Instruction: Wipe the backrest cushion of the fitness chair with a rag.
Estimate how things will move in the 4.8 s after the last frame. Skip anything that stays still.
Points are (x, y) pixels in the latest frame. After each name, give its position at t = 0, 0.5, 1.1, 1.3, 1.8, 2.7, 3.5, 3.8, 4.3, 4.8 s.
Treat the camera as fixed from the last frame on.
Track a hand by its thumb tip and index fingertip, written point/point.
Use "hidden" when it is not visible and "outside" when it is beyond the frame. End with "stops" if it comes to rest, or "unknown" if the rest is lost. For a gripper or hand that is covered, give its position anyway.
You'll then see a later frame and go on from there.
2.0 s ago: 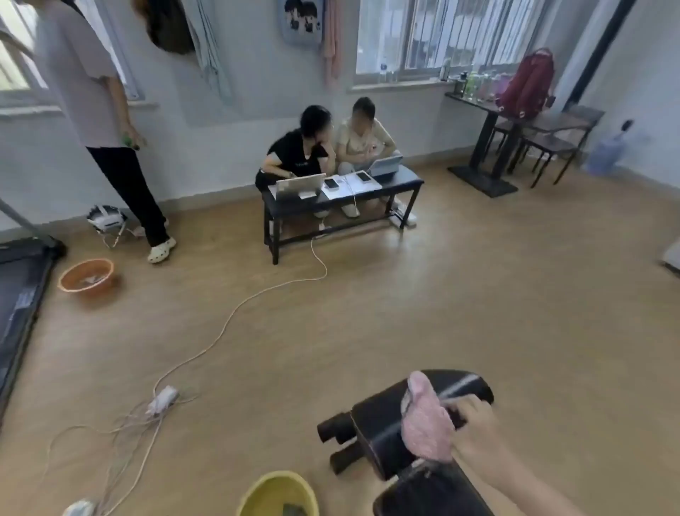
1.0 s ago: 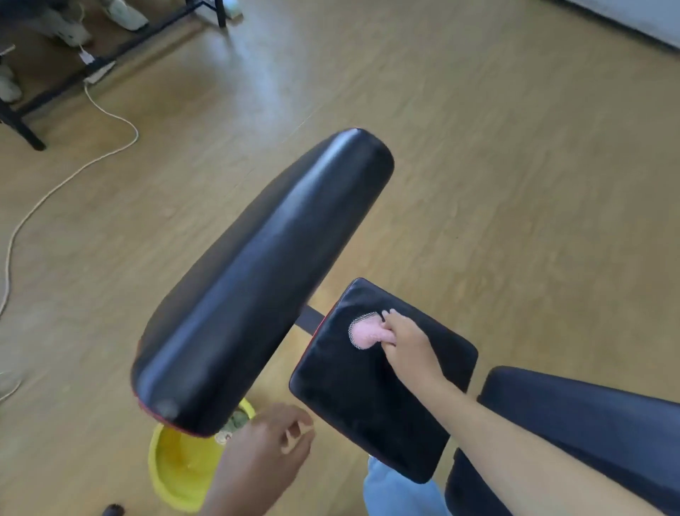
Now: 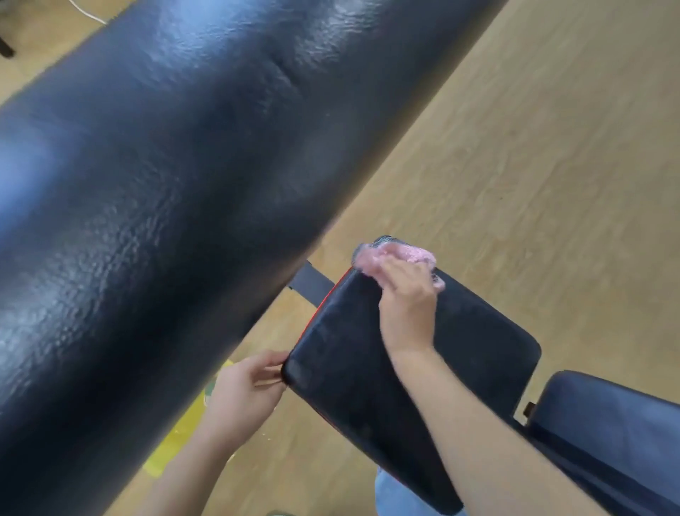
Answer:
pink rag: (393, 257) (384, 306) (387, 480) (424, 359) (518, 315) (442, 501) (357, 293) (348, 260) (450, 269) (453, 345)
left hand: (282, 384)/(297, 361) (293, 382)/(302, 363) (292, 378)/(301, 366) (290, 378)/(296, 363) (289, 375)/(295, 365) (289, 379)/(298, 364) (283, 381)/(288, 355) (295, 368)/(294, 363) stops
right hand: (390, 275)/(368, 269) (360, 320)/(349, 314) (389, 495)/(382, 508) (450, 358)/(438, 369) (528, 338)/(522, 337) outside (298, 306)/(302, 308) (369, 237)/(371, 247) (471, 276)/(470, 290) (535, 373)/(532, 362)

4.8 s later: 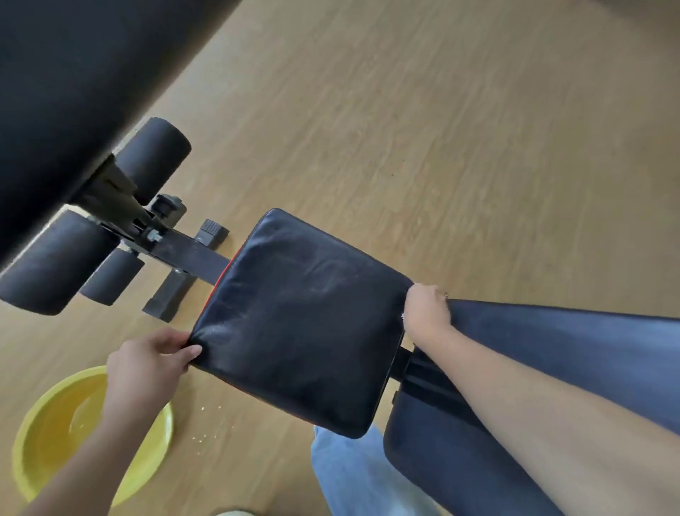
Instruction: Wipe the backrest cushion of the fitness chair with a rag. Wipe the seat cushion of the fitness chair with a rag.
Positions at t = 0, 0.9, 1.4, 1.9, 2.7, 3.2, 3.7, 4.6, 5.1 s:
pink rag: (345, 296) (364, 435) (219, 380) (243, 393) outside outside outside outside outside
left hand: (198, 347)/(194, 346) (199, 345)/(196, 337) (192, 353)/(194, 340) (179, 410)/(173, 369) outside outside outside outside outside
right hand: (415, 306)/(413, 299) (363, 446)/(351, 453) (204, 376)/(211, 368) (241, 410)/(239, 405) outside outside outside outside outside

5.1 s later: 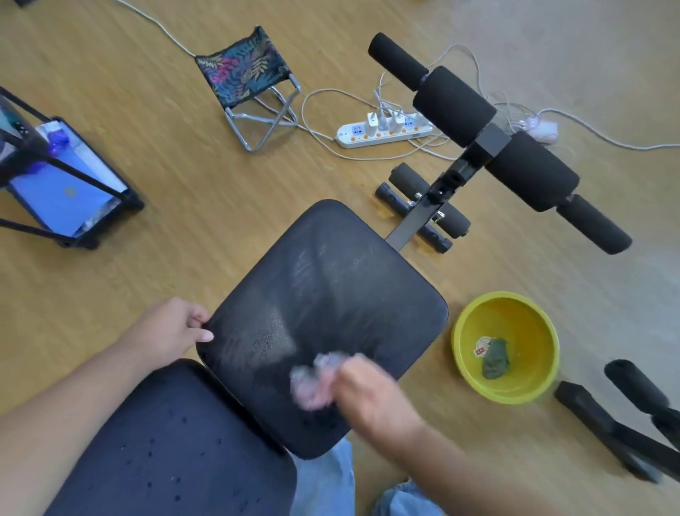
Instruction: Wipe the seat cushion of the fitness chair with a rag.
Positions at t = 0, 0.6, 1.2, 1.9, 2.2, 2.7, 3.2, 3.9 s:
pink rag: (318, 382) (268, 461) (224, 280) (391, 237) (448, 292) (366, 424) (363, 420) (323, 401)
left hand: (209, 337)/(206, 327) (207, 331)/(206, 321) (188, 317)/(181, 295) (226, 325)/(232, 312) (229, 325)/(229, 311) (229, 325)/(227, 309) (228, 323)/(225, 304) (227, 325)/(222, 304)
right hand: (336, 374)/(343, 387) (286, 445)/(294, 461) (239, 271)/(239, 272) (421, 256)/(425, 263) (459, 321)/(458, 327) (343, 449)/(346, 472) (348, 413)/(346, 437) (331, 400)/(333, 405)

